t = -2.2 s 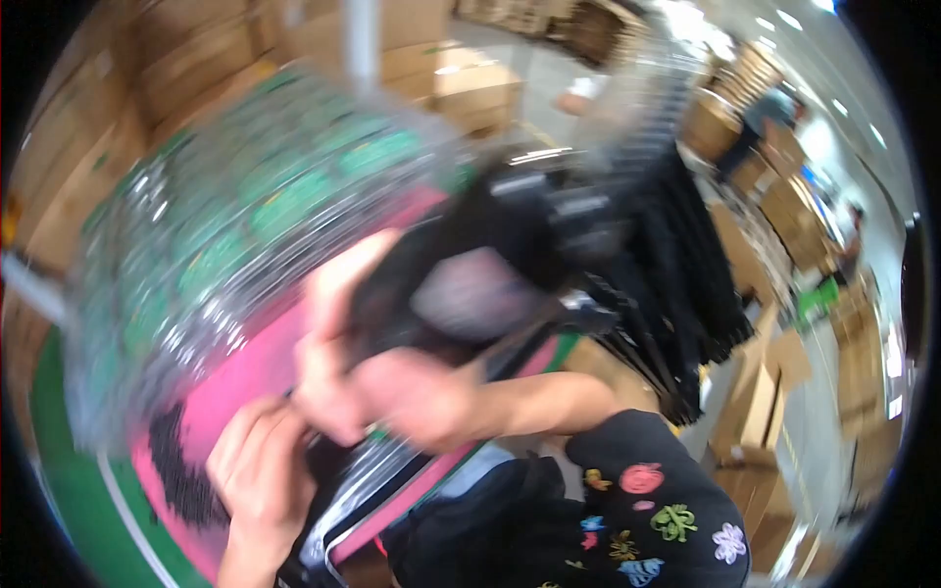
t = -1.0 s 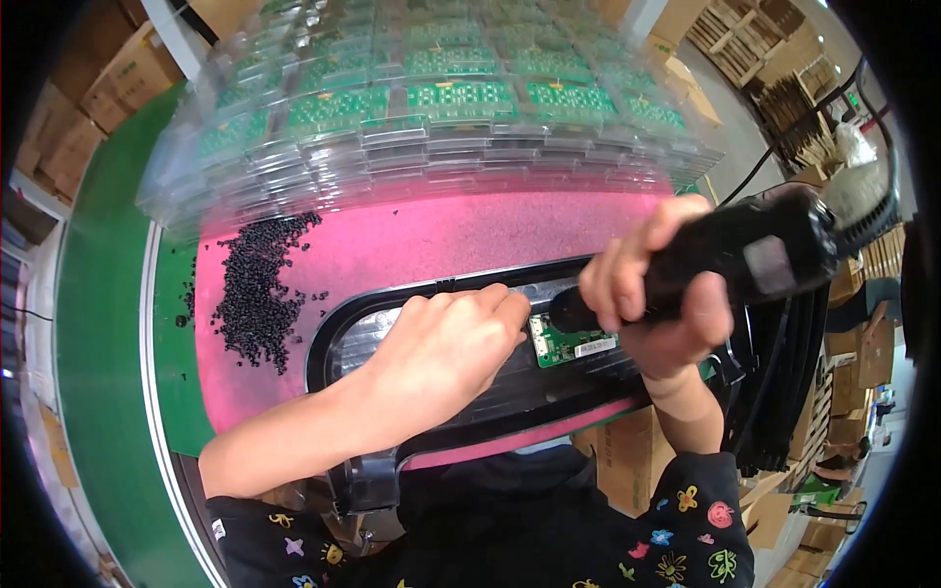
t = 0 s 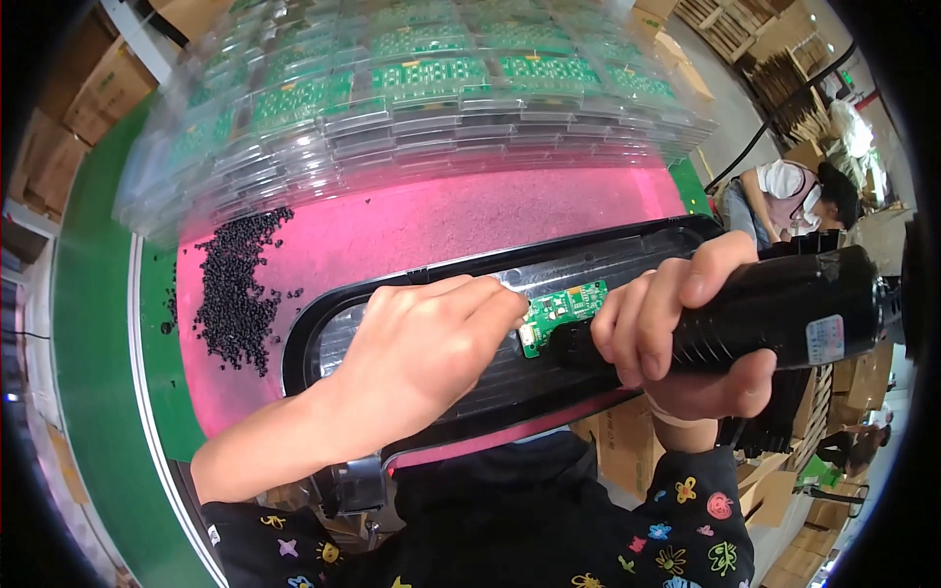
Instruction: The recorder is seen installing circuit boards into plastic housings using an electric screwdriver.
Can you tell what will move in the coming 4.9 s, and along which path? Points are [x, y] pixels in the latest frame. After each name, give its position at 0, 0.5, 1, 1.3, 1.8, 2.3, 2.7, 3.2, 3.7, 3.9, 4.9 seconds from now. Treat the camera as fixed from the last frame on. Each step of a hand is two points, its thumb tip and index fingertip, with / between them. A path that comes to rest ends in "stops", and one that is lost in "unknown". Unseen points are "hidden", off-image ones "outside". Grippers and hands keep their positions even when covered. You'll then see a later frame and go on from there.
black electric screwdriver: [720, 320] [720, 342] [710, 342] [731, 337] [743, 367] [770, 342] [709, 291] [548, 158] [581, 153] [693, 240] [693, 240]
black plastic housing: [515, 367] [515, 367] [515, 367] [515, 367] [515, 367] [515, 367] [515, 367] [515, 367] [552, 295] [533, 298] [154, 472]
green circuit board: [563, 315] [563, 315] [563, 315] [563, 315] [563, 315] [563, 315] [563, 315] [563, 315] [514, 301] [514, 305] [108, 461]
left hand: [501, 325]/[503, 313] [539, 360]/[510, 271] [498, 318]/[529, 282] [530, 373]/[546, 343] [531, 351]/[533, 330] [533, 371]/[556, 311] [490, 368]/[518, 316] [496, 349]/[514, 300] [355, 272]/[358, 241] [362, 286]/[347, 262] [186, 541]/[173, 516]
right hand: [794, 366]/[700, 267] [730, 463]/[678, 316] [726, 457]/[657, 308] [856, 378]/[808, 291] [860, 427]/[845, 330] [853, 389]/[814, 288] [730, 305]/[710, 247] [695, 239]/[663, 212] [697, 213]/[695, 166] [755, 290]/[809, 251] unknown

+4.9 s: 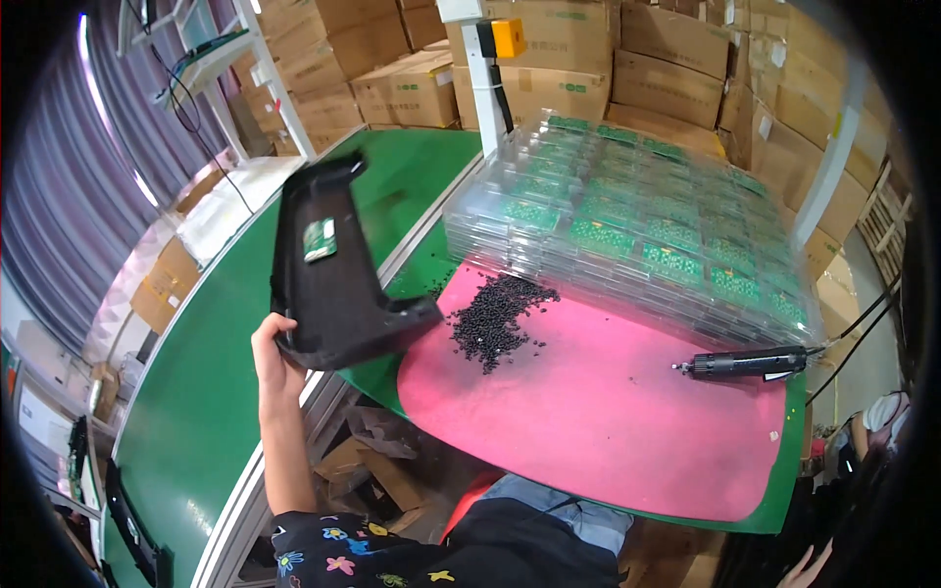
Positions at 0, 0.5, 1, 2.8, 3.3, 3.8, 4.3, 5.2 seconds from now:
black electric screwdriver: [743, 363] [743, 363] [743, 363] [743, 363] [743, 363] [743, 363] [743, 363] [652, 228]
black plastic housing: [331, 272] [266, 276] [254, 272] stops
green circuit board: [319, 238] [249, 277] [239, 275] stops
black plastic housing: hidden [676, 441] [616, 375] stops
green circuit board: hidden hidden hidden [568, 247] [627, 299] [623, 330] [650, 336] [635, 342]
left hand: [292, 318]/[303, 303] [273, 279]/[251, 276] [617, 361]/[614, 333] [497, 241]/[525, 214] [582, 336]/[607, 294] [573, 371]/[591, 334] [556, 370]/[581, 327] [563, 325]/[582, 308]

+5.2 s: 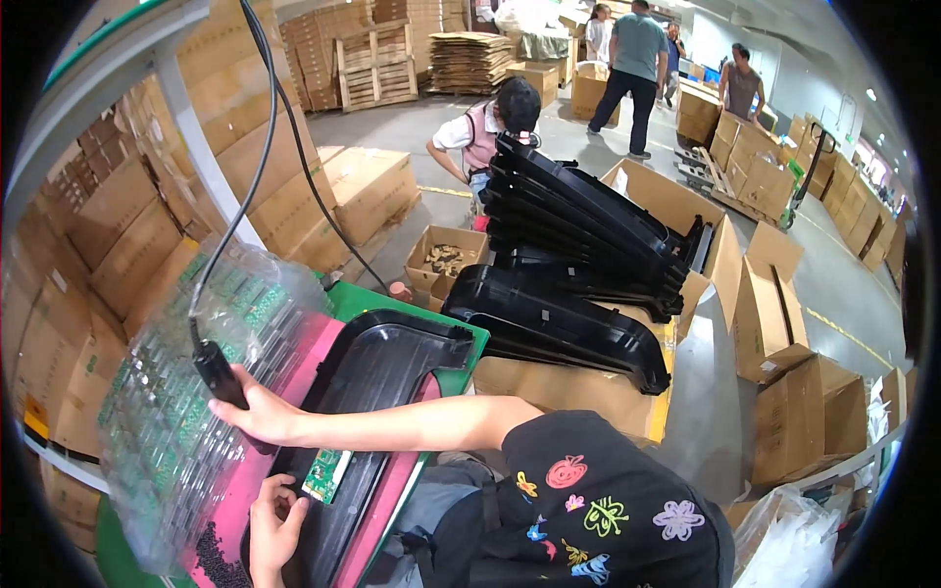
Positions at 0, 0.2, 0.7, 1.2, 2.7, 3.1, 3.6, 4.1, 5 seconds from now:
black electric screwdriver: [231, 394] [242, 385] [256, 403] [261, 413] [258, 400] [280, 375] [275, 381] [265, 428] [239, 454]
green circuit board: [325, 473] [325, 473] [325, 473] [325, 473] [296, 478] [312, 473] [312, 473] [300, 487] [300, 487]
left hand: [305, 505]/[290, 483] [281, 502]/[272, 497] [274, 507]/[282, 504] [272, 512]/[269, 501] [302, 505]/[296, 499] [331, 517]/[320, 512] [320, 527]/[315, 519] [313, 506]/[309, 499] [294, 507]/[285, 497]
right hand: [212, 406]/[217, 376] [211, 382]/[212, 370] [225, 386]/[223, 401] [227, 431]/[222, 427] [265, 382]/[239, 381] [271, 388]/[264, 380] [258, 403]/[265, 392] [258, 380]/[243, 388] [229, 443]/[224, 427]

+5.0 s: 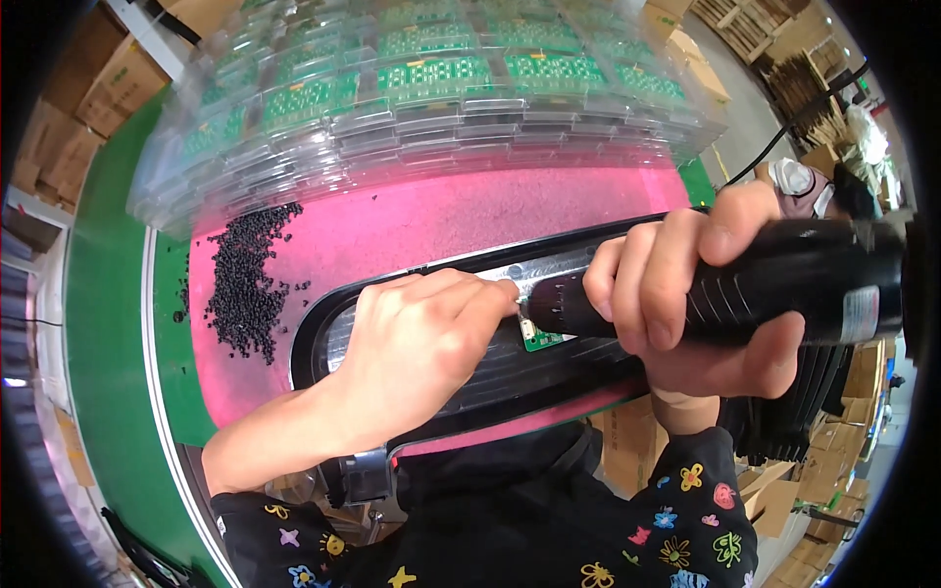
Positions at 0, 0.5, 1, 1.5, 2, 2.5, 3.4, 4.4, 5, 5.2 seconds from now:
black electric screwdriver: [706, 291] [694, 243] [666, 201] [650, 178] [685, 223] [658, 190] [712, 302] [708, 308] [659, 329] [649, 320]
left hand: [488, 313]/[495, 294] [487, 311]/[483, 299] [480, 318]/[478, 305] [488, 316]/[479, 310] [493, 317]/[485, 307] [492, 317]/[484, 308] [508, 317]/[504, 308] [500, 330]/[485, 322] stops
right hand: [820, 344]/[716, 219] [669, 276]/[622, 190] [581, 268]/[553, 195] [574, 259]/[526, 166] [674, 255]/[594, 176] [656, 287]/[548, 223] [750, 410]/[662, 283] [734, 431]/[659, 306] [598, 450]/[580, 352] [567, 424]/[564, 352]

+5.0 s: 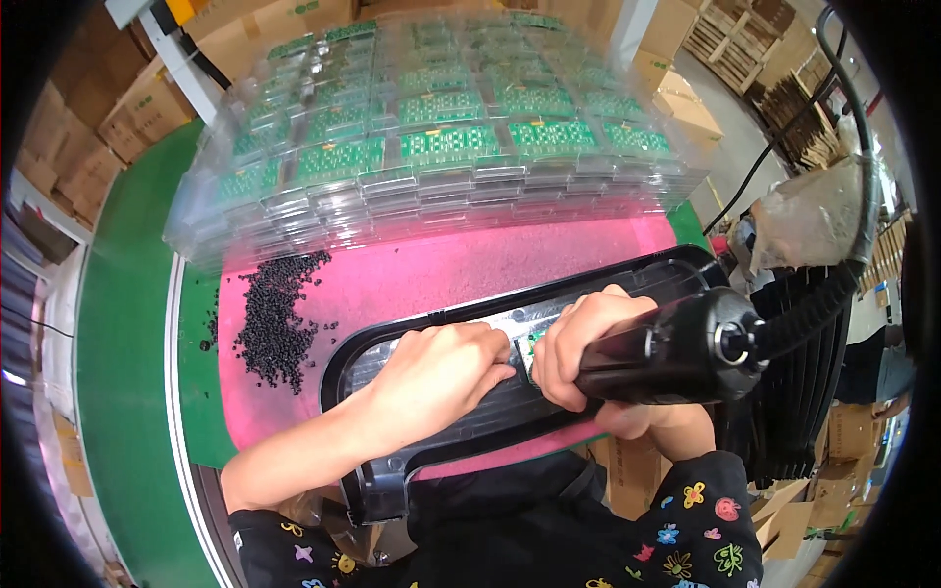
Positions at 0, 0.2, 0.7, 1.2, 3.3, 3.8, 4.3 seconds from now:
black electric screwdriver: [647, 357] [641, 352] [703, 364] [721, 369] [637, 213] stops
black plastic housing: hidden hidden hidden hidden [828, 356] [876, 303] [569, 383]
left hand: [506, 370]/[492, 357] [508, 369]/[491, 363] [529, 390]/[522, 372] [532, 395]/[526, 357] unknown
right hand: [591, 447]/[574, 373] [567, 437]/[561, 372] [791, 409]/[727, 340] [786, 422]/[727, 335] [821, 366]/[832, 374] [867, 346]/[874, 348] [653, 425]/[659, 413]

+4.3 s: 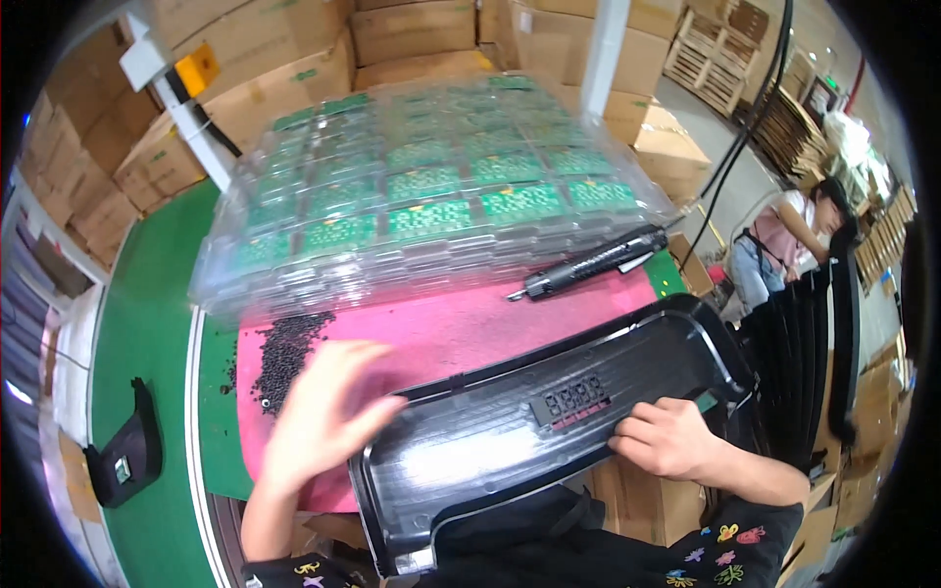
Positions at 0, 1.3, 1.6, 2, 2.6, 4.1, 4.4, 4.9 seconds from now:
black electric screwdriver: [591, 263] [591, 263] [591, 263] [591, 263] [591, 263] [578, 259] [607, 258] [615, 381]
black plastic housing: [551, 419] [504, 415] stops
green circuit board: [510, 82] [438, 81] [381, 307] [509, 386] [530, 393] [509, 397] stops
left hand: [386, 398]/[381, 355] [399, 390]/[386, 361] [418, 378]/[418, 309] [453, 390]/[496, 350] [491, 431]/[494, 381] [332, 331]/[325, 317] [277, 358]/[283, 346] [481, 420]/[482, 407]
right hand: [626, 451]/[630, 440] [470, 87]/[462, 83] [442, 305]/[416, 268] [563, 373]/[547, 321] [570, 413]/[566, 365] [586, 242]/[579, 213] [685, 218]/[620, 188] [773, 340]/[689, 320]

